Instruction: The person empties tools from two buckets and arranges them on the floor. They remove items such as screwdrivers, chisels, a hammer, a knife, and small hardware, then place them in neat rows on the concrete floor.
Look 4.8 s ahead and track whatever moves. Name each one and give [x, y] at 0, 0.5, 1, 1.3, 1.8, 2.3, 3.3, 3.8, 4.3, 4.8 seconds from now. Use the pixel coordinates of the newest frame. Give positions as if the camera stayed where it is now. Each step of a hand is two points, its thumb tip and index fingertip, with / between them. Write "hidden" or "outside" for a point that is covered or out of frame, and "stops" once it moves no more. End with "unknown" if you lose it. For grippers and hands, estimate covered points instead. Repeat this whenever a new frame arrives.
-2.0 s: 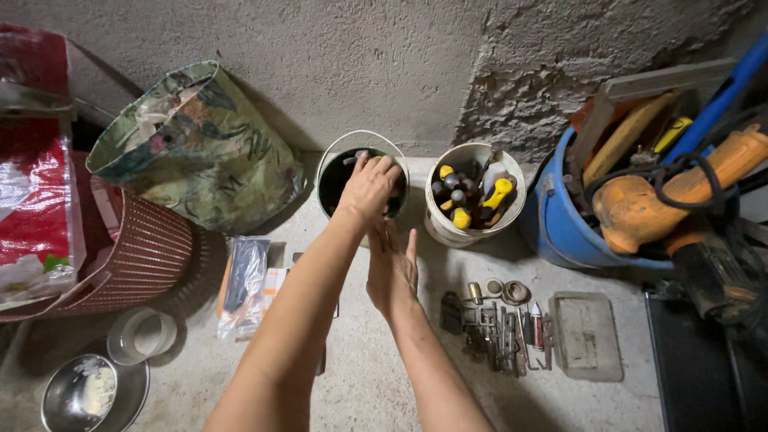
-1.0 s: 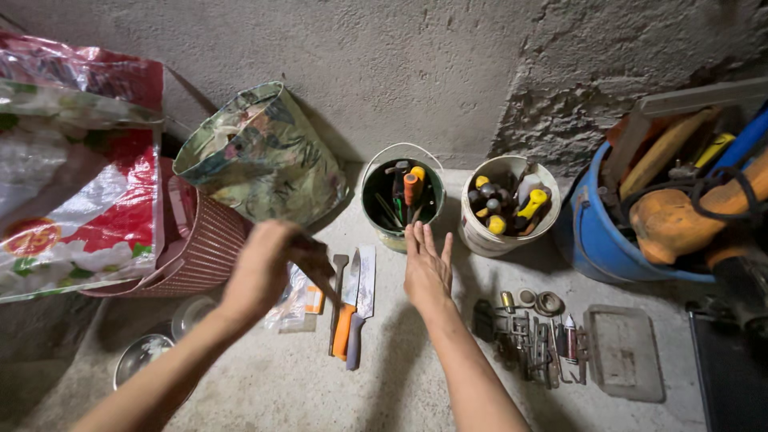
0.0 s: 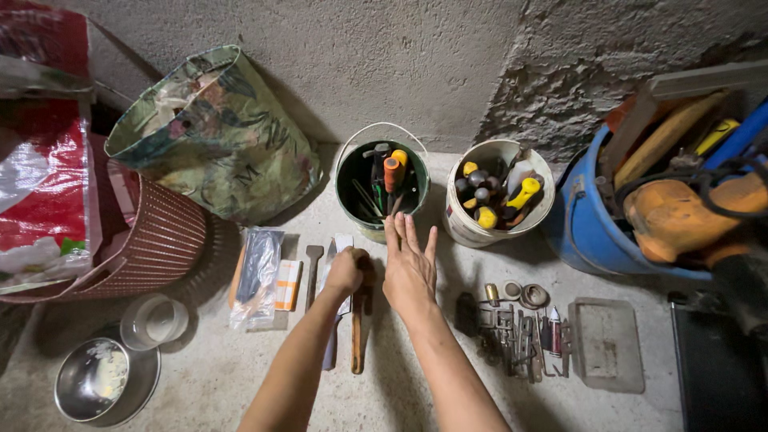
rusty pipe wrench: [360, 310] [344, 330] stops
orange-handled file: [391, 182] [391, 182] [391, 182] [391, 182] [382, 199] [409, 248] [351, 323] [340, 331] stops
left hand: [359, 269]/[366, 256] [361, 250]/[357, 196] [365, 264]/[377, 202] [370, 260]/[379, 204] [371, 250]/[382, 206] [358, 283]/[358, 218] [291, 352]/[307, 287] [286, 342]/[300, 305] [285, 319]/[286, 266] [272, 330]/[286, 266]
right hand: [399, 266]/[392, 219] [398, 263]/[392, 216] [402, 232]/[392, 212] [392, 194]/[383, 155] [391, 203]/[393, 189] [430, 263]/[439, 260] [351, 347]/[353, 350] [373, 278]/[377, 274] [399, 198]/[379, 162] [391, 194]/[390, 182]

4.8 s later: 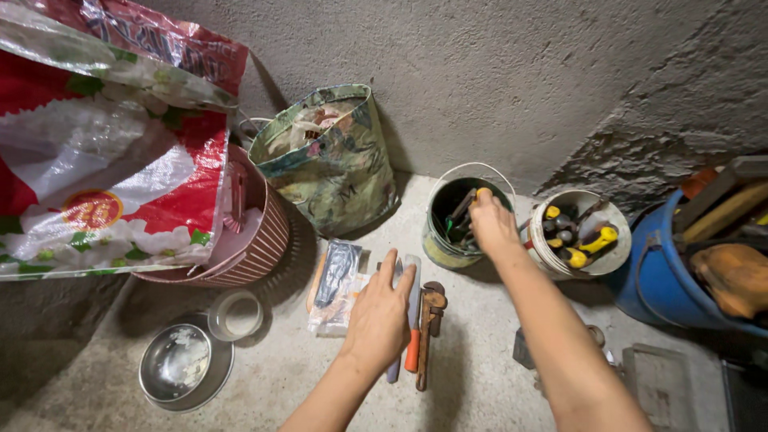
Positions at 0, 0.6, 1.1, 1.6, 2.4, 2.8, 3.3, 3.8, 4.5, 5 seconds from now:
black-handled scraper: [466, 206] [478, 234] [413, 316] [408, 323] [407, 330] stops
yellow-handled knife: [484, 196] [484, 196] [484, 196] [484, 196] [484, 196] [480, 210] [481, 215] [480, 232] [397, 278] [395, 314]
left hand: [389, 320]/[408, 266] [384, 309]/[394, 271] [381, 315]/[386, 276] [386, 318]/[388, 281] [386, 326]/[399, 291] [385, 328]/[394, 299] [380, 328]/[391, 297] [410, 288]/[408, 265] [414, 308]/[412, 306] [395, 341]/[384, 336]
right hand: [475, 220]/[474, 209] [502, 274]/[500, 273] [416, 349]/[418, 341] [404, 355]/[410, 343] [493, 235]/[493, 206] [494, 224]/[493, 193] [494, 225]/[491, 204] [481, 233]/[492, 228] [430, 318]/[426, 314] [480, 289]/[474, 250]

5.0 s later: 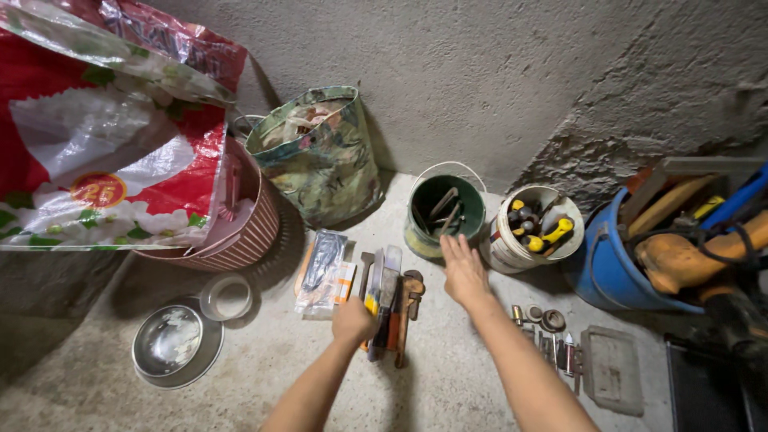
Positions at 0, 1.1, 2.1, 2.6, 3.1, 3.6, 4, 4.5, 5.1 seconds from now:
yellow-handled knife: [373, 294] [365, 307] stops
green bucket: [444, 215] [444, 215] [476, 286] [486, 411] outside outside outside [468, 416] outside
L-shaped metal rod: [444, 202] [444, 202] hidden hidden hidden hidden hidden hidden [487, 391]
left hand: [372, 317]/[363, 314] [413, 283]/[416, 240] [449, 327]/[450, 323] outside outside outside outside [431, 414]/[420, 392] [468, 377]/[459, 373]
right hand: [450, 271]/[445, 236] [451, 278]/[444, 237] [509, 331]/[489, 322] [532, 428]/[519, 398] outside/[517, 388] [512, 423]/[490, 400] [489, 406]/[488, 396] [481, 387]/[486, 380] [511, 376]/[517, 374]

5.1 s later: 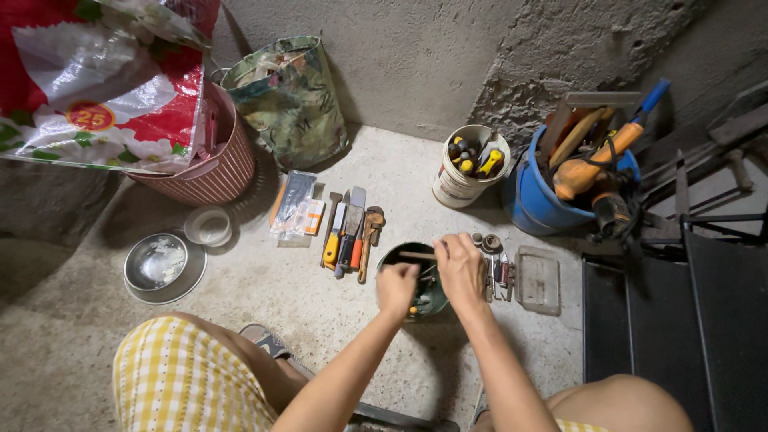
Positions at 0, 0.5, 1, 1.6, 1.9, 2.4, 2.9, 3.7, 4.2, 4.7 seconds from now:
green bucket: [414, 282] [414, 282] [411, 285] [462, 256] [460, 260] [461, 262] [462, 264] [462, 260] stops
L-shaped metal rod: [420, 256] [405, 215] [368, 242] [381, 241] [384, 249] stops
left hand: [415, 269]/[410, 270] [422, 233]/[426, 229] [367, 249]/[365, 244] [379, 262]/[378, 257] [383, 269]/[379, 263] [385, 268]/[379, 261] [383, 270]/[382, 264] [444, 266]/[446, 259] [443, 275]/[446, 264] [456, 246]/[453, 240]
right hand: [437, 243]/[442, 242] [436, 230]/[440, 221] [443, 280]/[451, 274] [488, 266]/[491, 270] [490, 268]/[509, 248] [487, 269]/[501, 260] [488, 269]/[503, 259] stops

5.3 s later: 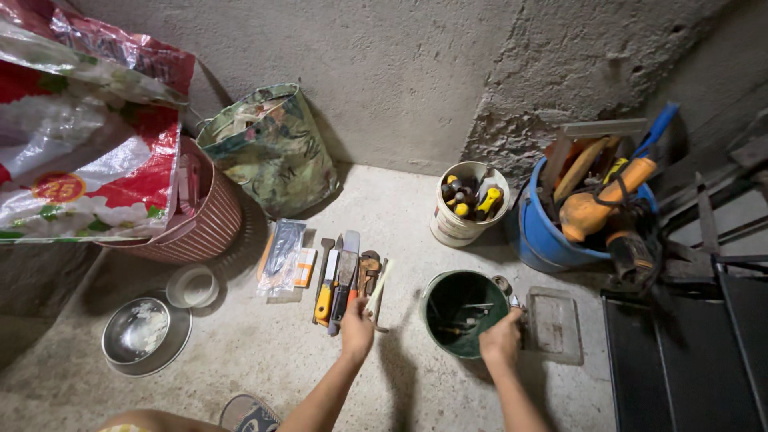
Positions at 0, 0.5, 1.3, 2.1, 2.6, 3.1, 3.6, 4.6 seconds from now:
pale green stick-like tool: [376, 290] [327, 282] [315, 279] stops
green utility cutter: hidden hidden hidden hidden hidden [473, 313] [488, 301] [446, 301]
blue and white marker: hidden hidden hidden hidden hidden hidden [500, 296] [461, 293]
left hand: [366, 309]/[367, 301] [320, 311]/[319, 299] [323, 307]/[319, 290] [449, 329]/[447, 333] [449, 327]/[445, 327] [455, 322]/[453, 319] [494, 314]/[501, 328] [386, 310]/[381, 317]
right hand: [490, 332]/[515, 310] [491, 331]/[510, 314] [493, 334]/[511, 319] [494, 321]/[516, 302] [491, 320]/[513, 302] [490, 315]/[516, 298] [500, 295]/[491, 309] [459, 280]/[447, 283]

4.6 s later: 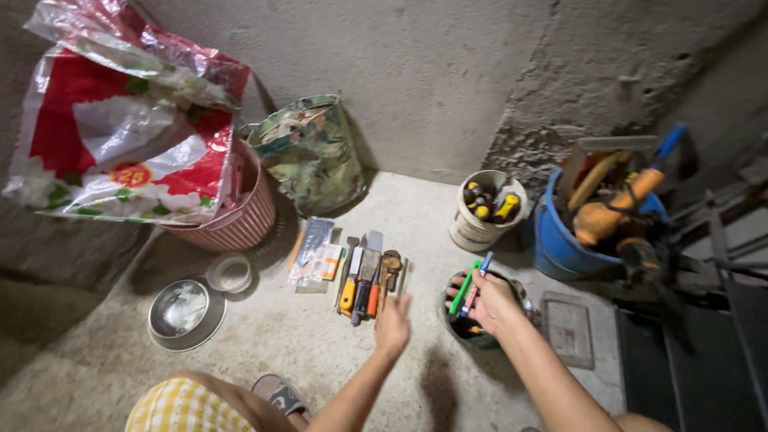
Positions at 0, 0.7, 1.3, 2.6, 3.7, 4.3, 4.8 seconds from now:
green utility cutter: [463, 289] [420, 284] [424, 277] [349, 274] [336, 271] [335, 264] [335, 264]
blue and white marker: [476, 283] [429, 275] [434, 271] [430, 266] [427, 268] [438, 254] [341, 273]
left hand: [407, 297]/[401, 303] [338, 298]/[335, 282] [362, 275]/[361, 270] [349, 286]/[344, 283] [345, 296]/[335, 290] [424, 270]/[426, 261] [337, 287]/[337, 284]
right hand: [476, 270]/[465, 273] [427, 272]/[419, 264] [431, 268]/[423, 263] [428, 265]/[425, 260] [425, 266]/[420, 262] [430, 260]/[428, 256] [417, 267]/[411, 264]

